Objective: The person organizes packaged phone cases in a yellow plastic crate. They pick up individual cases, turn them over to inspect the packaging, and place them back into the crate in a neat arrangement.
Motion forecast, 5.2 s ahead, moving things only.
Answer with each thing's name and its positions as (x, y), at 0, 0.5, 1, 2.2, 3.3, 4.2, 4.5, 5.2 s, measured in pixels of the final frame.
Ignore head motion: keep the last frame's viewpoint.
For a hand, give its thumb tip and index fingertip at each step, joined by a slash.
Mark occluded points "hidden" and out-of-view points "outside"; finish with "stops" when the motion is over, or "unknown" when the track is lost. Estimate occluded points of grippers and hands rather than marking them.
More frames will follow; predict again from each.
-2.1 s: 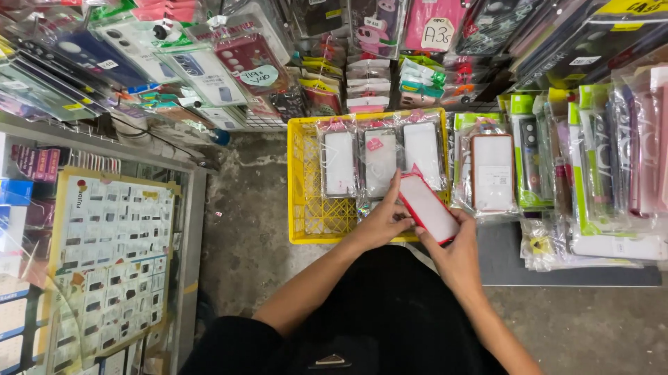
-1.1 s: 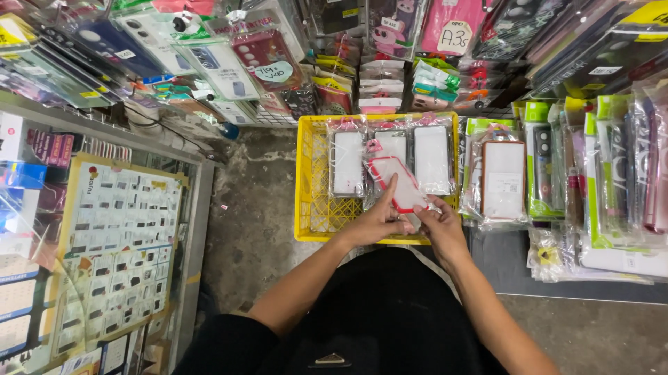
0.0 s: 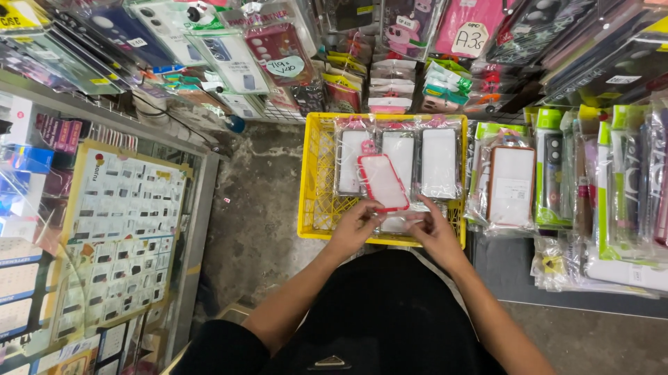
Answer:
red-rimmed phone case: (383, 182) (402, 183) (398, 186) (394, 187) (393, 175) (402, 221) (406, 219) (419, 219)
clear plastic sleeve with pink logo: (382, 179) (401, 179) (398, 181) (395, 182) (391, 171) (397, 221) (402, 219) (415, 219)
left hand: (381, 220)/(382, 209) (382, 215)/(384, 210) (383, 214)/(380, 214) (372, 211)/(367, 208) (393, 211)/(397, 201) (368, 218)/(367, 219) (375, 220)/(372, 218) (387, 218)/(384, 218)
right hand: (407, 227)/(417, 197) (417, 219)/(414, 209) (415, 217)/(414, 213) (409, 220)/(416, 210) (401, 203)/(408, 201) (434, 218)/(434, 208) (422, 233)/(424, 219) (418, 243)/(421, 230)

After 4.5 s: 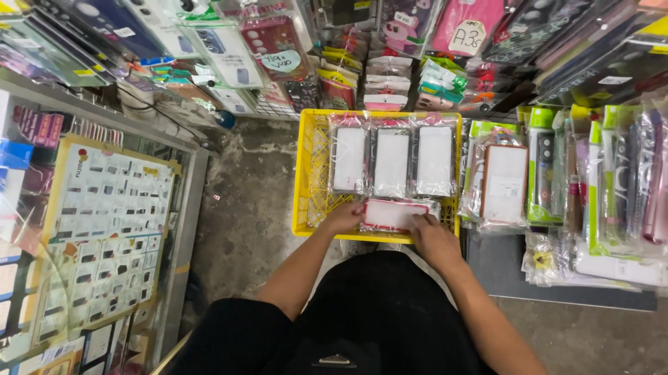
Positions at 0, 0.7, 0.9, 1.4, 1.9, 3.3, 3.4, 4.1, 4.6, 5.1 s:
red-rimmed phone case: (397, 216) (409, 216) stops
clear plastic sleeve with pink logo: (392, 216) (405, 216) stops
bagged dark-rimmed phone case: hidden hidden hidden hidden hidden (337, 146) (337, 149) (351, 157) stops
left hand: (365, 217)/(363, 214) (377, 214)/(375, 215) (378, 219)/(377, 225) (376, 224)/(369, 215) (380, 205)/(382, 213) (315, 166)/(306, 164) (316, 169)/(307, 168) (344, 185)/(322, 178) (391, 196)/(381, 171) (467, 205)/(463, 179)
right hand: (413, 229)/(414, 216) (409, 239)/(411, 226) (400, 236)/(405, 220) (393, 229)/(407, 220) (403, 229)/(411, 225) (490, 232)/(502, 217) (490, 232)/(502, 216) (476, 223)/(504, 212) (481, 224)/(507, 199) (488, 218)/(495, 214)

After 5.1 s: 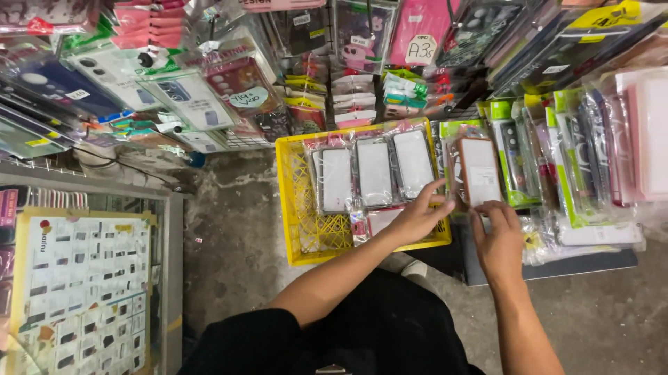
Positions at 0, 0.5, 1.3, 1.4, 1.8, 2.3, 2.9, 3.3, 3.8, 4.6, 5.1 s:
brown-rimmed phone case with label: (480, 174) (465, 172) (400, 162) (389, 158) (375, 151) (389, 159) (407, 167) (421, 167) (450, 160) (434, 224) (435, 222)
clear plastic sleeve with white logo: (475, 172) (463, 171) (404, 167) (396, 164) (387, 158) (392, 162) (401, 169) (399, 166) (404, 159) (385, 158) (391, 152)
left hand: (452, 205)/(443, 180) (457, 189)/(445, 164) (404, 182)/(389, 172) (393, 176)/(379, 168) (377, 169)/(365, 158) (388, 181)/(377, 170) (402, 186)/(391, 171) (403, 188)/(398, 163) (413, 219)/(409, 178) (396, 184)/(391, 154) (408, 204)/(400, 157)
right hand: (474, 213)/(479, 209) (442, 232)/(455, 210) (434, 199)/(434, 202) (440, 197)/(437, 203) (425, 211)/(421, 215) (417, 208)/(459, 172) (423, 194)/(425, 183) (430, 192)/(435, 176) (457, 176)/(455, 174) (454, 228)/(451, 213) (451, 227)/(455, 206)

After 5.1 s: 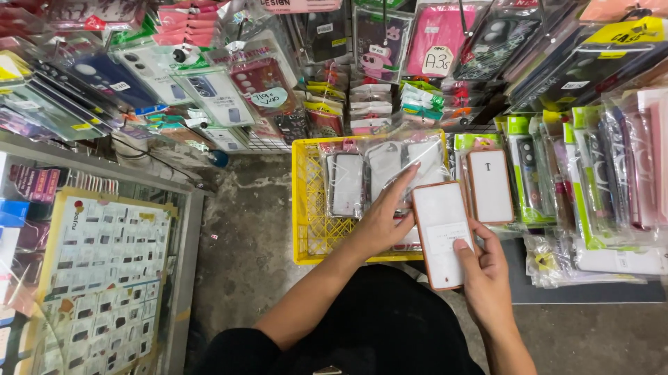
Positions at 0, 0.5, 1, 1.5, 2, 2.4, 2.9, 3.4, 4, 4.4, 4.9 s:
brown-rimmed phone case with label: (445, 235) (445, 238) (447, 240) (453, 242) (450, 243) (437, 244) (440, 265) (447, 264) (450, 267) (449, 270) (445, 270)
clear plastic sleeve with white logo: (405, 161) (390, 136) (401, 139) (401, 141) (397, 146) (397, 144) (423, 176) (430, 180) (449, 184) (463, 185) (460, 193)
left hand: (417, 214)/(413, 166) (420, 220)/(403, 158) (422, 223)/(398, 153) (419, 211)/(409, 161) (412, 203)/(395, 151) (408, 184)/(393, 148) (432, 216)/(418, 165) (440, 217)/(406, 167) (441, 220)/(442, 213) (439, 235)/(445, 225) (439, 230)/(449, 218)
right hand: (460, 241)/(466, 221) (460, 245)/(467, 224) (464, 247)/(465, 224) (468, 249)/(476, 230) (466, 251)/(476, 231) (451, 254)/(463, 230) (446, 240)/(468, 210) (450, 240)/(476, 213) (456, 242)/(481, 216) (456, 239)/(481, 219) (463, 245)/(501, 224)

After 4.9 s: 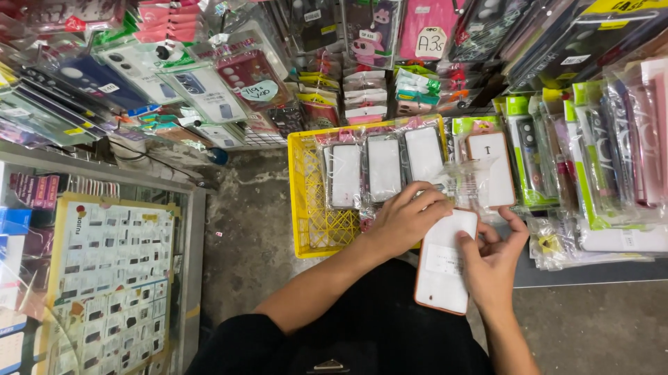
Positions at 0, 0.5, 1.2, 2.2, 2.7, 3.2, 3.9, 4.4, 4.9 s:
brown-rimmed phone case with label: (446, 260) (441, 252) (436, 253) (436, 255) (440, 257) (434, 254) (437, 251) (440, 251) (445, 224)
clear plastic sleeve with white logo: (459, 182) (466, 174) (462, 175) (450, 186) (453, 191) (447, 190) (477, 183) (484, 180) (455, 183)
left hand: (439, 220)/(448, 208) (436, 218)/(445, 211) (436, 220)/(436, 209) (409, 221)/(414, 221) (413, 234)/(418, 236) (449, 234)/(443, 200) (436, 243)/(432, 231) (415, 231)/(423, 224) (409, 240)/(414, 234)
right hand: (463, 235)/(502, 212) (460, 231)/(470, 220) (467, 226)/(459, 221) (468, 238)/(463, 239) (476, 246)/(474, 244) (469, 239)/(465, 241) (459, 255)/(453, 254) (465, 257)/(456, 253) (451, 249)/(452, 232)

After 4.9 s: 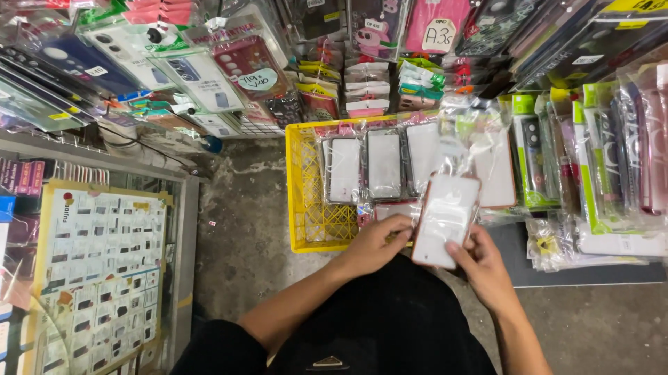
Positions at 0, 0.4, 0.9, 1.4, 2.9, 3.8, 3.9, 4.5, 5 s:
brown-rimmed phone case with label: (446, 221) (446, 185) (457, 178) (440, 202) (507, 180) (475, 179) (470, 180) (466, 179) (458, 181)
clear plastic sleeve with white logo: (457, 179) (459, 159) (494, 162) (458, 179) (522, 171) (476, 180) (471, 180) (465, 176) (458, 178)
left hand: (409, 235)/(413, 230) (415, 228)/(421, 191) (401, 205)/(398, 174) (388, 238)/(390, 199) (458, 226)/(438, 224) (460, 236)/(461, 217) (458, 233)/(459, 213) (447, 236)/(450, 225) (448, 231)/(444, 225)
right hand: (450, 246)/(452, 229) (444, 211)/(443, 188) (487, 182)/(482, 161) (467, 192)/(451, 179) (478, 223)/(479, 199) (518, 214)/(506, 173) (498, 241)/(493, 206) (485, 228)/(477, 221) (492, 218)/(491, 216)

